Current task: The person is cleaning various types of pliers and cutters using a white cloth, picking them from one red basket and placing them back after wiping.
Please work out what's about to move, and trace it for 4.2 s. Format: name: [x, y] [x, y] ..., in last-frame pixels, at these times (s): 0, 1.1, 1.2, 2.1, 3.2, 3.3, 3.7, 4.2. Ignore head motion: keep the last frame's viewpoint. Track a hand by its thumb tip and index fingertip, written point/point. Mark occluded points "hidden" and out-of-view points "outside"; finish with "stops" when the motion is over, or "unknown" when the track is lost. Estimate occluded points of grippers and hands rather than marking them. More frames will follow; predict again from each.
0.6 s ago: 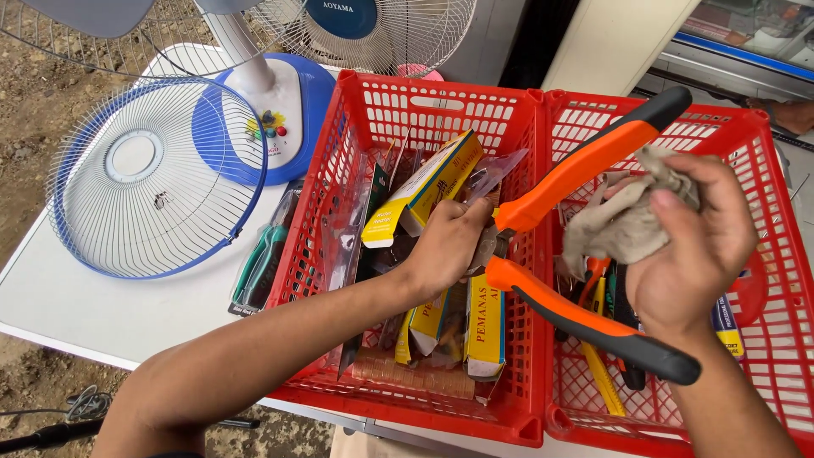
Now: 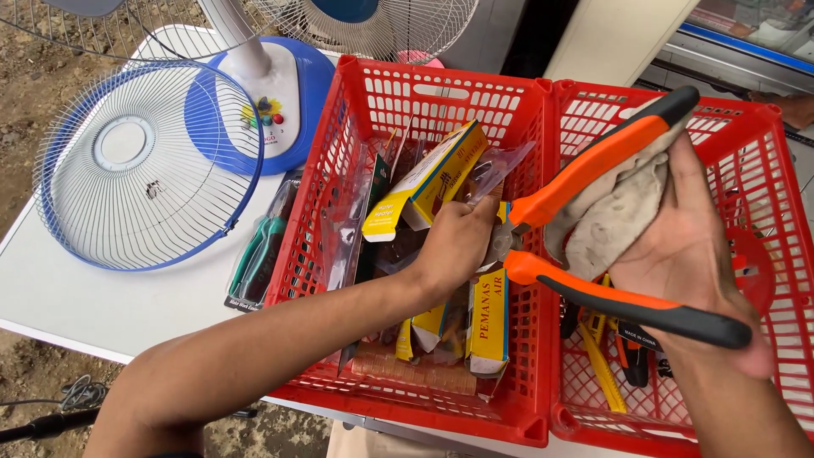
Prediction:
orange and black pliers: [560, 235] [572, 237] [574, 221] [543, 208] [594, 173] [601, 170] [633, 160] [631, 160]
off-white cloth: [613, 210] [655, 224] [666, 241] [615, 267] [593, 239] [599, 238] [601, 274] [600, 270]
clear plastic blister pack: [496, 172] [496, 172] [496, 172] [496, 172] [496, 172] [483, 193] [487, 168] [515, 143]
open yellow cardboard box: [427, 181] [427, 181] [427, 181] [427, 181] [427, 181] [427, 181] [438, 203] [438, 210]
left hand: [491, 202]/[474, 234] [526, 286]/[534, 254] [527, 268]/[530, 238] [483, 209]/[505, 184] [499, 191]/[472, 172] [509, 261]/[459, 215] [456, 166]/[462, 161] [483, 164]/[484, 153]
right hand: [760, 361]/[662, 116] [719, 156]/[690, 151] [758, 136]/[734, 157] [589, 223]/[598, 182] [591, 211]/[562, 187] [597, 201]/[573, 193] [638, 184]/[596, 189] [632, 184]/[595, 177]

